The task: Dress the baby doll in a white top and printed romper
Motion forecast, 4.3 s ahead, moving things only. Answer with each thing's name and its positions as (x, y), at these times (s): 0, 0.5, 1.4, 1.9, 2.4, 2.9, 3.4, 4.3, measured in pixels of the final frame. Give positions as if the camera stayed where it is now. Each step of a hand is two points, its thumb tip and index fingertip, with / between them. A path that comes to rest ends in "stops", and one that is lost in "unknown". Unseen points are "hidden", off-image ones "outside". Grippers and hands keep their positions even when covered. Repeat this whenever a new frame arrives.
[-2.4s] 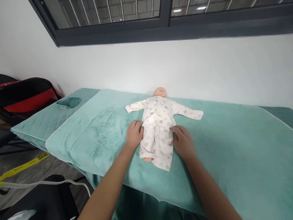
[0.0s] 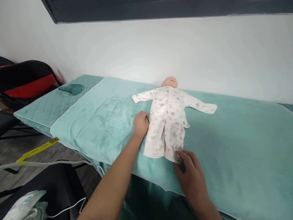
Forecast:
right hand: (176, 161)/(175, 155) (181, 168)/(181, 167) (170, 164)/(173, 151) (169, 156)/(165, 149) (172, 157)/(169, 150) (175, 160)/(170, 151) (173, 160)/(170, 150) (168, 148)/(165, 144)

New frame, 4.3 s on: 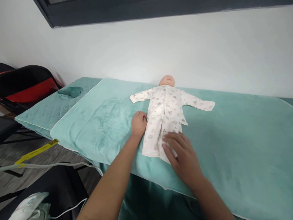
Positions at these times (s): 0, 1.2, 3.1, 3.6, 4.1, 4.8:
left hand: (141, 119)/(147, 119) (142, 119)/(147, 119) (134, 102)/(131, 97) (128, 100)/(130, 95) (129, 102)/(132, 94) (134, 99)/(135, 95)
right hand: (164, 146)/(161, 143) (162, 131)/(162, 136) (203, 107)/(211, 104) (206, 106)/(208, 105) (213, 107)/(213, 104) (201, 103)/(201, 101)

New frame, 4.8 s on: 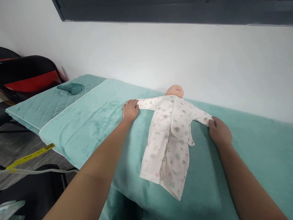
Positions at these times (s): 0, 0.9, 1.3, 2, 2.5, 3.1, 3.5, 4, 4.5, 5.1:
left hand: (137, 106)/(139, 101) (136, 107)/(138, 102) (135, 108)/(138, 101) (169, 100)/(178, 98) (170, 100)/(176, 98) (168, 101)/(178, 98) (169, 100)/(178, 97) (168, 107)/(177, 105) (169, 106)/(178, 105) (168, 107)/(175, 108)
right hand: (211, 122)/(211, 118) (213, 123)/(213, 117) (214, 123)/(213, 118) (173, 100)/(178, 103) (174, 101)/(176, 103) (177, 100)/(177, 102) (181, 99)/(181, 101) (173, 109)/(177, 110) (179, 110)/(179, 112) (180, 107)/(181, 109)

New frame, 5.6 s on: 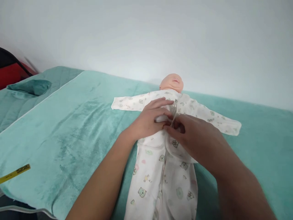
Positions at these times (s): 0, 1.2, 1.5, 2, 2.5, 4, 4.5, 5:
printed long-sleeved baby top: (170, 120) (171, 121) (170, 121) (171, 121) (172, 122) (179, 119) (185, 112) (202, 126)
left hand: (167, 123)/(173, 123) (168, 120)/(172, 124) (166, 120)/(171, 123) (168, 122)/(171, 123) (169, 123)/(172, 121) (140, 101)/(137, 104) (123, 110)/(125, 106) (117, 114)/(125, 108)
right hand: (169, 128)/(178, 134) (175, 125)/(175, 128) (175, 124)/(174, 126) (175, 120)/(174, 121) (175, 121)/(178, 123) (185, 118)/(185, 118) (196, 110)/(196, 111) unknown

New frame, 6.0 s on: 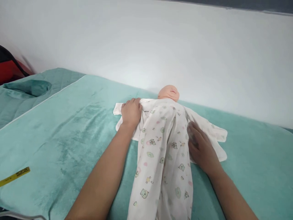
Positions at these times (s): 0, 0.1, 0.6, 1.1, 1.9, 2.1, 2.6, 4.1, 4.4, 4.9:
baby doll: (169, 95) (169, 95) (169, 95) (172, 94) (174, 94) (170, 95) (170, 95) (157, 86) (155, 85) (163, 92)
printed long-sleeved baby top: (190, 122) (190, 121) (140, 118) (142, 119) (143, 115) (143, 113) (192, 129) (188, 135) (187, 133) (190, 138)
left hand: (139, 104)/(141, 102) (138, 104)/(140, 101) (138, 104)/(139, 105) (138, 103)/(140, 101) (134, 107)/(138, 103) (131, 107)/(135, 104) (131, 109)/(135, 103) (178, 107)/(180, 104) (176, 104)/(179, 102) (186, 114)/(186, 111)
right hand: (188, 140)/(188, 125) (191, 139)/(191, 125) (145, 108)/(142, 109) (143, 107)/(145, 106) (155, 102)/(152, 102) (180, 109)/(175, 104) (202, 119)/(196, 114) (206, 119)/(209, 114) (207, 120)/(210, 113) (209, 115)/(208, 113)

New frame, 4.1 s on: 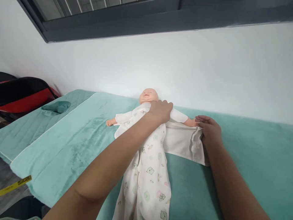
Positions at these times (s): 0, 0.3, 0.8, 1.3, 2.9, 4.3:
baby doll: (149, 97) (146, 97) (153, 102) (151, 104) stops
printed long-sleeved baby top: (180, 140) (180, 139) (182, 143) (176, 148) stops
printed baby romper pants: (144, 170) (144, 170) (144, 170) (144, 164) (143, 170) (144, 170)
left hand: (164, 114)/(168, 111) (163, 112)/(166, 109) (171, 120)/(173, 118) (143, 122)/(141, 116) (146, 123)/(138, 130) (146, 124)/(138, 130)
right hand: (197, 124)/(199, 118) (197, 125)/(200, 117) (199, 120)/(198, 118) (163, 128)/(163, 121) (162, 140)/(164, 137) (161, 137)/(164, 140)

